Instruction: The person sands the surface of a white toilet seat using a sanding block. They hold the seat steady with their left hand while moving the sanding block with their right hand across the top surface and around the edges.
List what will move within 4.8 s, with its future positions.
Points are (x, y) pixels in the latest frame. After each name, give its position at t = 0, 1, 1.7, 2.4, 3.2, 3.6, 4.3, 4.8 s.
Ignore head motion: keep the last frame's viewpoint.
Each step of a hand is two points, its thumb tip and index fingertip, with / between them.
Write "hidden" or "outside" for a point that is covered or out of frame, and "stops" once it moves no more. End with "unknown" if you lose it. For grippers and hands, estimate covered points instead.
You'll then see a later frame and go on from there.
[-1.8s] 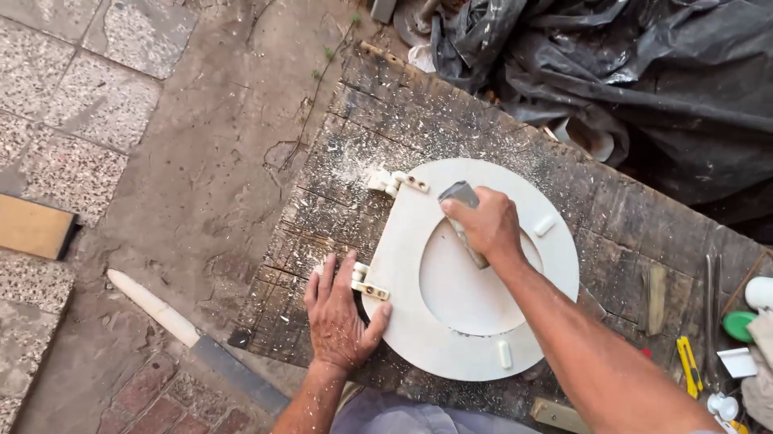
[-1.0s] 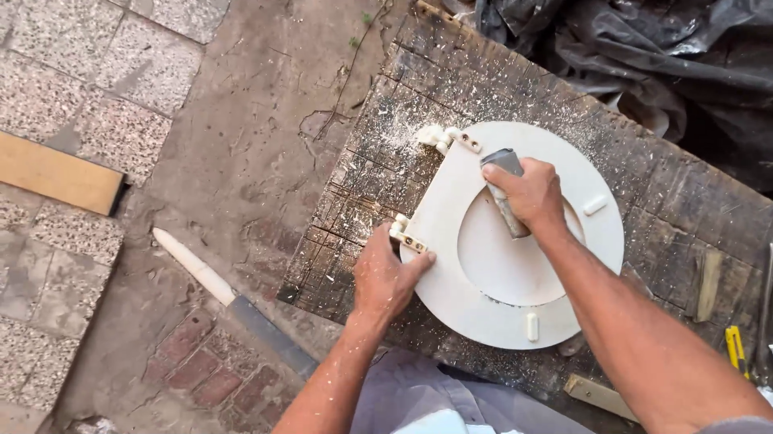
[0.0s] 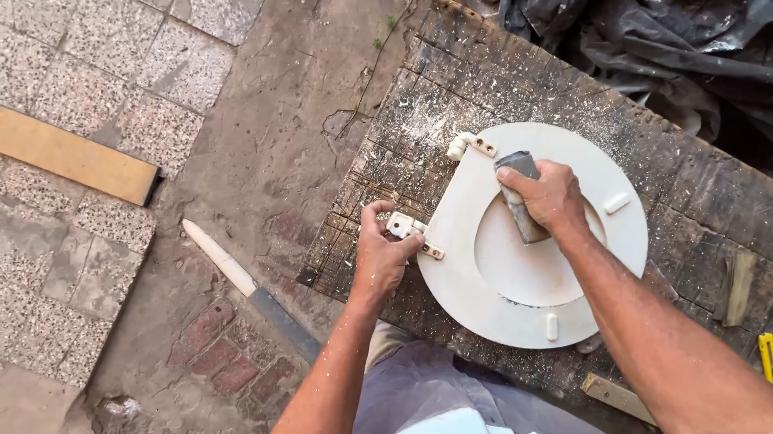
gray sanding block: (522, 195) (495, 201) (529, 182) (530, 186) (527, 178) (527, 181) (527, 180) (491, 148)
left hand: (420, 241)/(390, 207) (446, 244)/(414, 224) (464, 149)/(457, 135) (461, 144)/(449, 132) (456, 183)/(434, 196) (430, 214)/(421, 225) (397, 228)/(404, 253) (407, 229)/(409, 243)
right hand: (497, 175)/(512, 185) (473, 183)/(490, 186) (512, 162)/(528, 168) (509, 166)/(525, 173) (501, 162)/(522, 161) (503, 166)/(522, 165) (505, 165)/(523, 165) (461, 134)/(478, 128)

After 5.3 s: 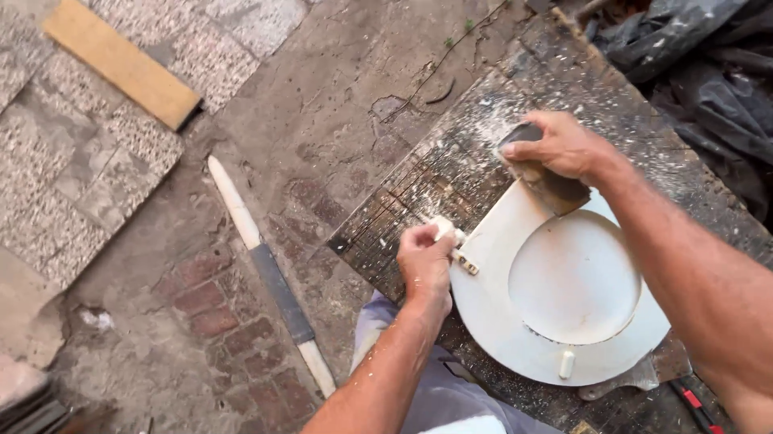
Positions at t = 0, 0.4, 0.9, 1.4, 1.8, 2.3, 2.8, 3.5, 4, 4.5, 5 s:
gray sanding block: (545, 170) (579, 140) (556, 238) (549, 236) (566, 233) (535, 251) (510, 271) (522, 263) (551, 224) (536, 203) (543, 209)
left hand: (455, 236)/(436, 227) (441, 233)/(426, 215) (466, 273)/(434, 185) (467, 274)/(432, 189) (465, 274)/(432, 185) (466, 270)/(431, 185) (459, 272)/(431, 186) (462, 273)/(431, 187) stops
right hand: (501, 163)/(510, 154) (560, 104)/(576, 100) (538, 206)/(551, 208) (522, 211)/(532, 214) (545, 197)/(560, 201) (510, 227)/(528, 236) (476, 256)/(494, 262) (499, 232)/(518, 246) (526, 195)/(551, 217) (533, 207)/(537, 203) (567, 237)/(543, 194)

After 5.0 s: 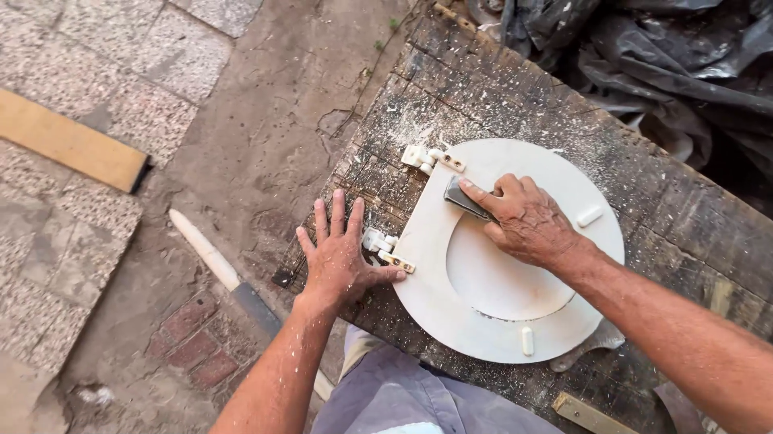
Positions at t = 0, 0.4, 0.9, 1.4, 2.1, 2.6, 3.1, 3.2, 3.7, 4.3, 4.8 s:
gray sanding block: (469, 200) (472, 204) (468, 201) (453, 188) (443, 182) (464, 186) (450, 177) (449, 182) (434, 221) (432, 224) (455, 192)
left hand: (407, 280)/(358, 202) (407, 280)/(358, 202) (404, 285)/(372, 203) (401, 284)/(398, 220) (399, 278)/(401, 219) (403, 279)/(404, 220) (495, 318)/(481, 253) (504, 316)/(483, 258) stops
right hand: (496, 223)/(466, 186) (499, 224)/(465, 185) (494, 218)/(459, 185) (477, 202)/(445, 174) (467, 204)/(434, 174) (484, 206)/(455, 176) (473, 197)/(441, 169) (470, 207)/(440, 177) (458, 230)/(421, 208) (459, 223)/(420, 209) (481, 210)/(445, 175)

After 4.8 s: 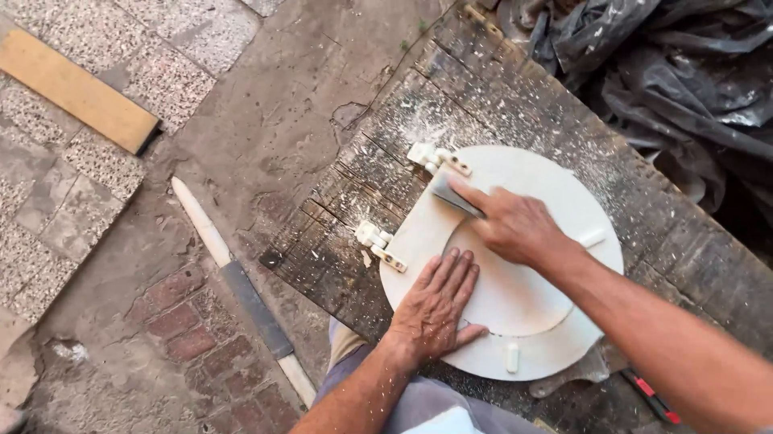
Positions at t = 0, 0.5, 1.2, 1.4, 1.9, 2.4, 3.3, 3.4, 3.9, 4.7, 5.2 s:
gray sanding block: (457, 195) (455, 187) (448, 183) (472, 207) (444, 186) (464, 221) (420, 230) (435, 220) (416, 233) (445, 190) (417, 236)
right hand: (480, 218)/(449, 176) (474, 208)/(448, 169) (468, 200)/(442, 166) (496, 232)/(466, 190) (463, 218)/(439, 186) (483, 244)/(454, 203) (443, 255)/(414, 212) (461, 234)/(427, 212) (439, 258)/(409, 219) (465, 225)/(472, 213) (446, 252)/(413, 226)

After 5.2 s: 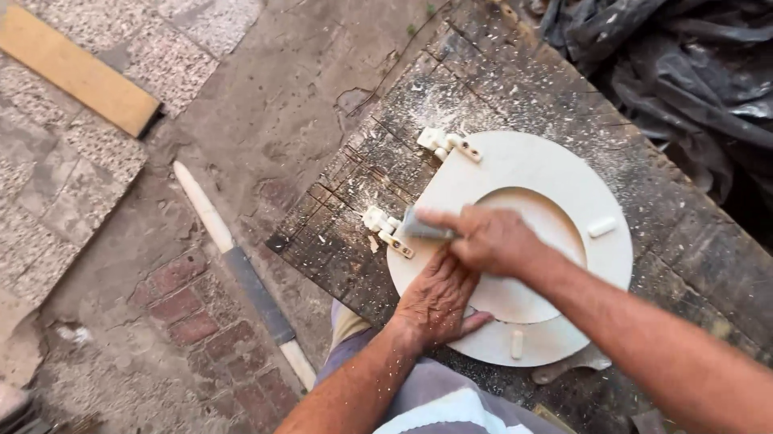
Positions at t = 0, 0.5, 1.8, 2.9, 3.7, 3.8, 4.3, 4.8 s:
gray sanding block: (428, 225) (484, 209) (453, 170) (406, 208) (409, 211) (424, 224) (407, 225) (433, 237)
left hand: (496, 320)/(482, 263) (495, 319)/(486, 256) (495, 323)/(494, 270) (500, 315)/(494, 282) (494, 312)/(489, 285) (492, 311)/(491, 281) (485, 314)/(485, 296) (478, 334)/(515, 319)
right hand: (457, 243)/(424, 216) (474, 225)/(495, 231) (448, 187)/(476, 180) (405, 223)/(426, 217) (409, 226)/(438, 222) (423, 238)/(453, 234) (407, 239)/(436, 234) (433, 251)/(460, 250)

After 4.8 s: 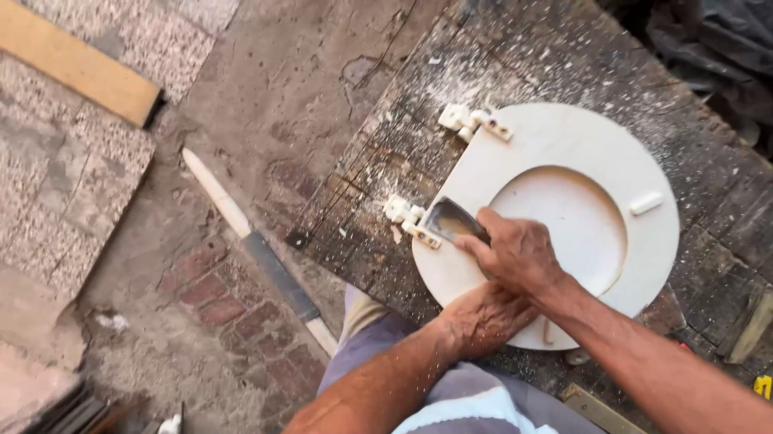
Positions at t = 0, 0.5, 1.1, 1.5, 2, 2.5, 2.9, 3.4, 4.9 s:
gray sanding block: (457, 224) (420, 207) (453, 229) (463, 161) (429, 200) (476, 146) (487, 163) (449, 224) (573, 242)
white toilet seat with lid and hinges: (548, 225) (549, 225) (548, 227) (547, 226) (549, 231) (545, 227) (545, 226) (545, 232) (559, 237)
left hand: (508, 319)/(546, 302) (506, 312)/(539, 304) (500, 304)/(542, 301) (514, 322)/(545, 303) (504, 325)/(544, 310) (510, 324)/(544, 303) (512, 322)/(544, 303) (507, 321)/(541, 305) (465, 289)/(441, 221)
right hand: (457, 239)/(486, 236) (420, 218)/(451, 214) (453, 243)/(481, 248) (464, 179)/(489, 184) (426, 214)/(458, 220) (474, 155)/(493, 168) (496, 183)/(514, 201) (454, 233)/(472, 238) (560, 238)/(558, 226)

